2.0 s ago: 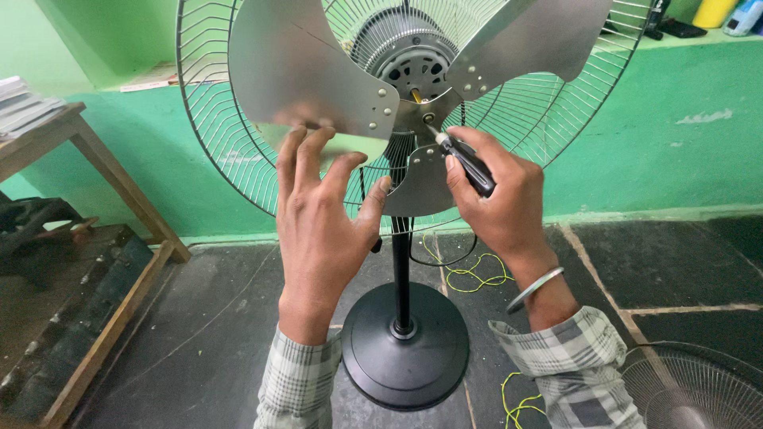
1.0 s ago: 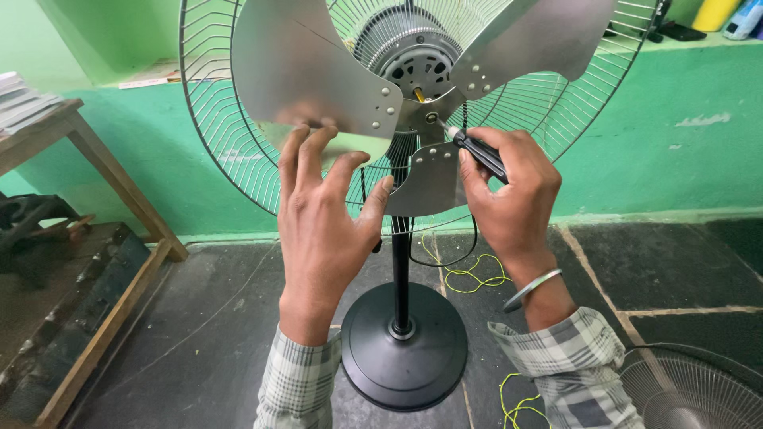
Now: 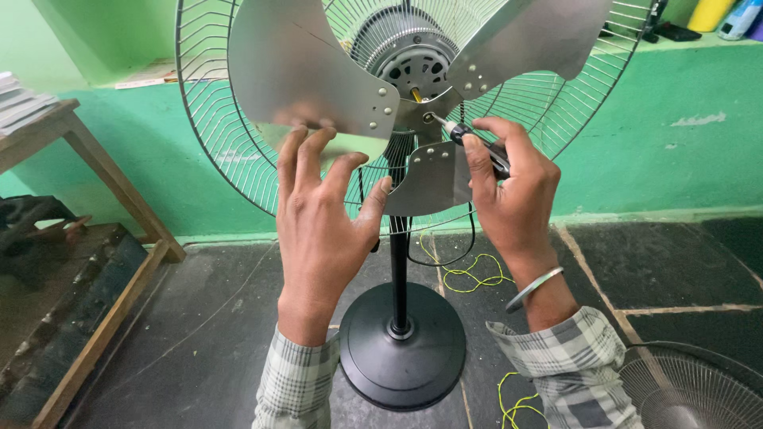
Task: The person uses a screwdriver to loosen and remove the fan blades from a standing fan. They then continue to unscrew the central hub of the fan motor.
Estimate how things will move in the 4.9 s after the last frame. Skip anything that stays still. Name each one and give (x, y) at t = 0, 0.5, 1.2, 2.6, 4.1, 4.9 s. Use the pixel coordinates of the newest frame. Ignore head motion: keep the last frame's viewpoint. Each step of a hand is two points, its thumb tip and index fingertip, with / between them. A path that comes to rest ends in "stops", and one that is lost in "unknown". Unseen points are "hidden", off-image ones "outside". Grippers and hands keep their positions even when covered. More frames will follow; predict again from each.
black-handled screwdriver: (473, 142) (466, 151) (476, 138) (506, 74) (443, 50) (439, 59)
three-blade metal fan propeller: (428, 118) (427, 116) (427, 118) (411, 113) (410, 128) (415, 126)
left hand: (385, 186)/(361, 166) (383, 183)/(360, 163) (384, 183)/(360, 162) (305, 154)/(285, 134) (300, 173)/(293, 156) (301, 173)/(297, 160)
right hand: (465, 138)/(475, 127) (451, 154)/(461, 130) (470, 141)/(481, 121) (482, 88)/(507, 54) (429, 58)/(441, 40) (427, 66)/(438, 47)

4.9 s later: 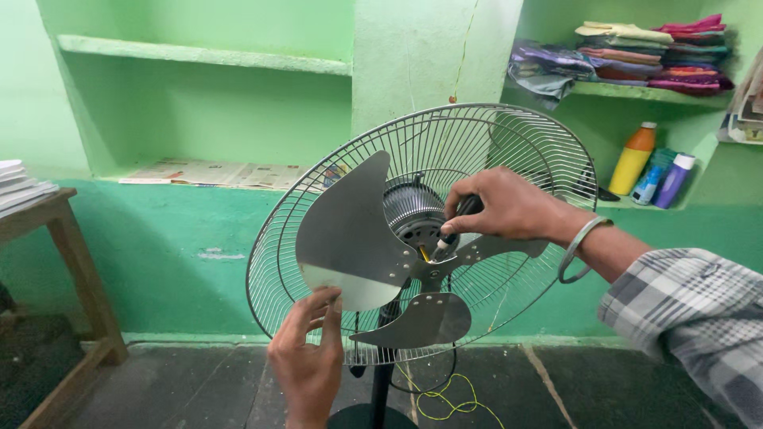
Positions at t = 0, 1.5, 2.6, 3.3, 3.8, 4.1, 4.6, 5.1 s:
black-handled screwdriver: (454, 228) (448, 228) (445, 238) (443, 248) (443, 246) (443, 247) (441, 243) (443, 238)
right hand: (446, 233)/(452, 218) (441, 243)/(440, 220) (431, 237)/(474, 228) (429, 253)/(467, 228) (431, 249)/(467, 225) (443, 262)/(464, 232) (447, 263)/(452, 228) (450, 257)/(439, 228)

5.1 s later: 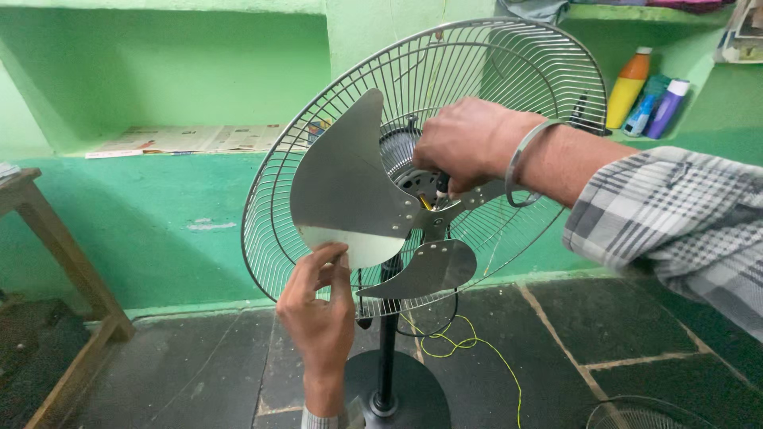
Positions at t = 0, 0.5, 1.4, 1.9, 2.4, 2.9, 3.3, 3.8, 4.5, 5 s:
right hand: (453, 201)/(438, 172) (445, 198)/(437, 174) (426, 189)/(459, 160) (431, 190)/(457, 161) (427, 200)/(452, 168) (440, 197)/(463, 167) (454, 200)/(462, 170) (456, 194)/(446, 170) (444, 199)/(461, 165) (447, 204)/(455, 170)

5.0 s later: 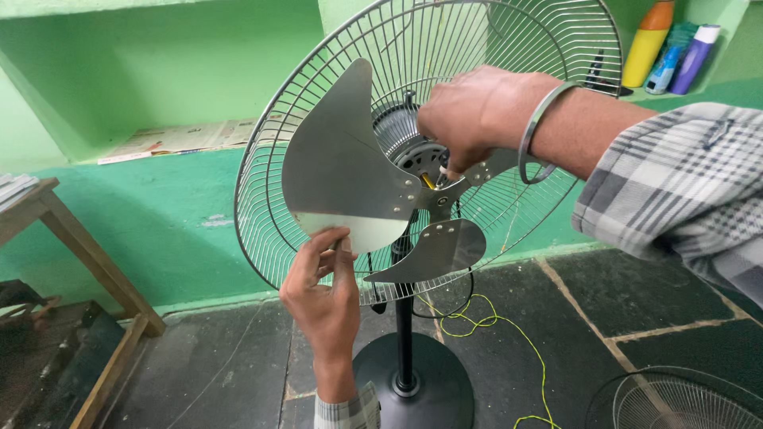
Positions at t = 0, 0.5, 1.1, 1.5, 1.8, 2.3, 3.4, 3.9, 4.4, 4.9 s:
black-handled screwdriver: (445, 166) (443, 164) (446, 163) (553, 138) (509, 241) (493, 238) stops
left hand: (346, 243)/(346, 229) (346, 242)/(346, 231) (345, 242)/(345, 229) (331, 232)/(278, 214) (341, 231)/(324, 217) (353, 230)/(360, 227) stops
right hand: (451, 183)/(459, 148) (449, 187)/(444, 147) (452, 179)/(475, 157) (509, 146)/(521, 141) (481, 237)/(488, 215) (472, 237)/(473, 237) (471, 227)/(475, 232) (471, 235)/(483, 244) (470, 226)/(483, 238) (468, 232)/(482, 241)

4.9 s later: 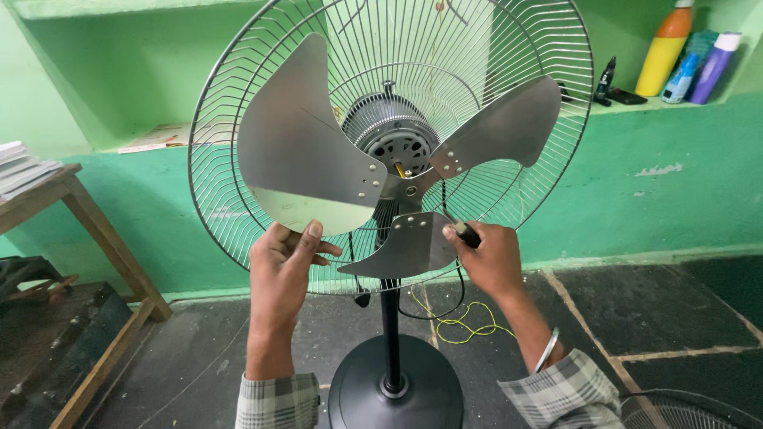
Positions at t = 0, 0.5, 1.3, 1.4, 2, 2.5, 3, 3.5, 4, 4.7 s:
black-handled screwdriver: (467, 235) (472, 234) (467, 230) (466, 231) (464, 243) (518, 254) (641, 263) (749, 348) outside outside
three-blade metal fan propeller: (411, 191) (410, 192) (412, 193) (412, 194) (417, 211) (458, 217) (618, 209) (711, 264) outside outside
left hand: (316, 223)/(322, 220) (318, 229)/(322, 224) (317, 224)/(326, 216) (318, 222)/(325, 214) (307, 237)/(317, 232) (353, 234)/(363, 214) (517, 297)/(494, 269) (587, 342)/(564, 338) (738, 411)/(712, 384) outside
right hand: (442, 229)/(460, 240) (447, 232)/(466, 244) (443, 226)/(455, 237) (442, 226)/(454, 238) (438, 240)/(457, 244) (483, 254)/(506, 272) (593, 257)/(598, 270) (693, 325)/(686, 328) outside outside

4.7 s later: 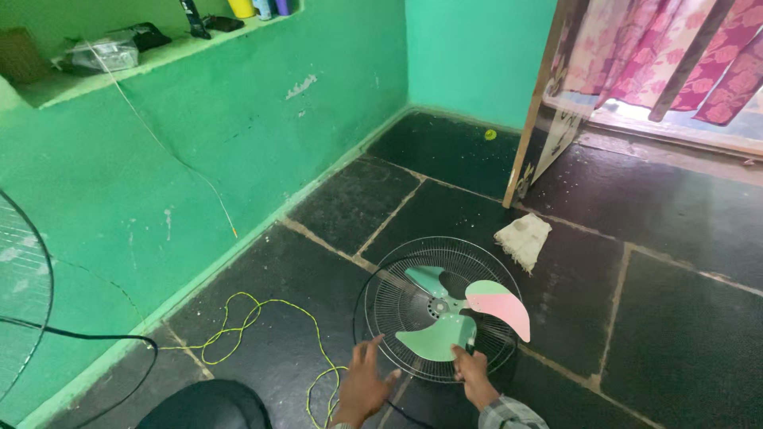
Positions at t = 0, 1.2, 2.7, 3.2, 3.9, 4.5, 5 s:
black-handled screwdriver: (470, 348) (436, 390) outside outside outside outside outside
three-blade metal fan propeller: (453, 307) hidden outside stops
left hand: (397, 375)/(379, 334) outside outside outside outside outside outside
right hand: (451, 340)/(456, 350) (432, 394)/(432, 370) outside outside outside outside outside

